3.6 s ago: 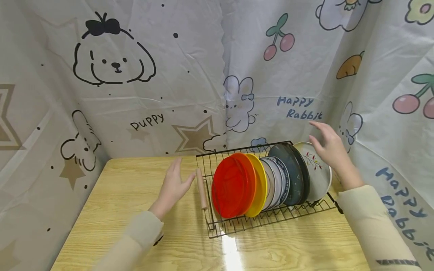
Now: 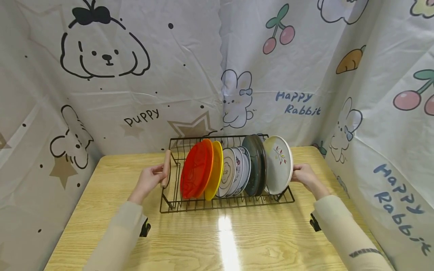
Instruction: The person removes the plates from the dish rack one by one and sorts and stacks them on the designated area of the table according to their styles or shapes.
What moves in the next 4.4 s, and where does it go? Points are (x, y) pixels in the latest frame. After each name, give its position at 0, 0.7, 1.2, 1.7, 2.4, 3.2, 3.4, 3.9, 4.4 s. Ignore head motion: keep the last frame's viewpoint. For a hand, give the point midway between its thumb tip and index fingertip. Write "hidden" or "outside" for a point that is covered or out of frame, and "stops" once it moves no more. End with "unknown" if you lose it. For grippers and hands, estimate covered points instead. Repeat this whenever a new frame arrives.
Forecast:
black wire dish rack with wooden handles: (226, 173) (217, 170) (215, 169) (212, 168) stops
white and yellow plate with leaf sprig: (278, 165) (269, 162) (266, 161) (263, 159) stops
large blue plate with white blossoms: (260, 165) (252, 162) (249, 161) (247, 159) stops
dark teal plate with white blossoms: (254, 166) (246, 162) (243, 161) (239, 159) stops
left hand: (163, 167) (156, 163) (154, 162) (152, 162) stops
right hand: (280, 169) (272, 167) (270, 165) (267, 163) (266, 162) (264, 133) (261, 136) (263, 145) (263, 148)

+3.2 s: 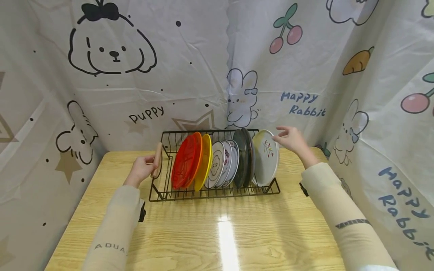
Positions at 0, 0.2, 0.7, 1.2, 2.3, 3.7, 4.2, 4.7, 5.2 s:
white and yellow plate with leaf sprig: (264, 158) (265, 158) (265, 158) (265, 158) (272, 146) (303, 152) (297, 163) (295, 165) (294, 167)
right hand: (269, 133) (265, 136) (267, 145) (267, 148) (277, 134) (310, 157) (303, 169) (300, 174) (299, 176)

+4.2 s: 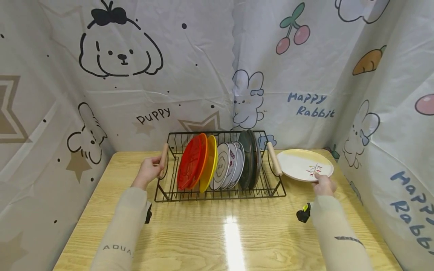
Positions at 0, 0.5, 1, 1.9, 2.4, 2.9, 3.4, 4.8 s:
right hand: (310, 172) (308, 176) (306, 179) (306, 185) (308, 187) (308, 187) (310, 189) (253, 138)

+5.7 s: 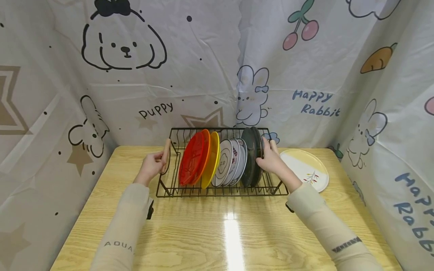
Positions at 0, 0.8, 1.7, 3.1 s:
large blue plate with white blossoms: (258, 157) (258, 156) (263, 154) (314, 148)
right hand: (255, 146) (257, 145) (266, 138) (331, 144)

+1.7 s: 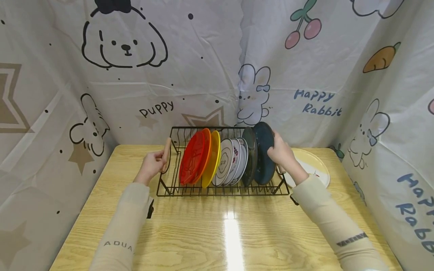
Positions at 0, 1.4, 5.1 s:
large blue plate with white blossoms: (264, 154) (315, 148) hidden
right hand: (267, 137) (332, 144) unknown

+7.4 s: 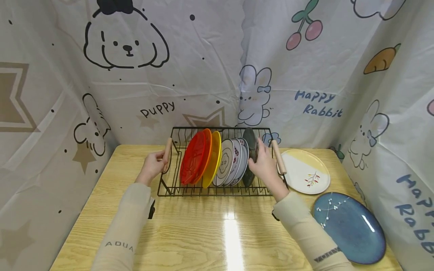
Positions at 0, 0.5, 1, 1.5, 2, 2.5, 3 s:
dark teal plate with white blossoms: (250, 156) (250, 156) (250, 156) (250, 155) (254, 153) (264, 149) (287, 144)
right hand: (248, 147) (251, 151) (250, 150) (250, 150) (257, 144) (272, 139) (301, 137)

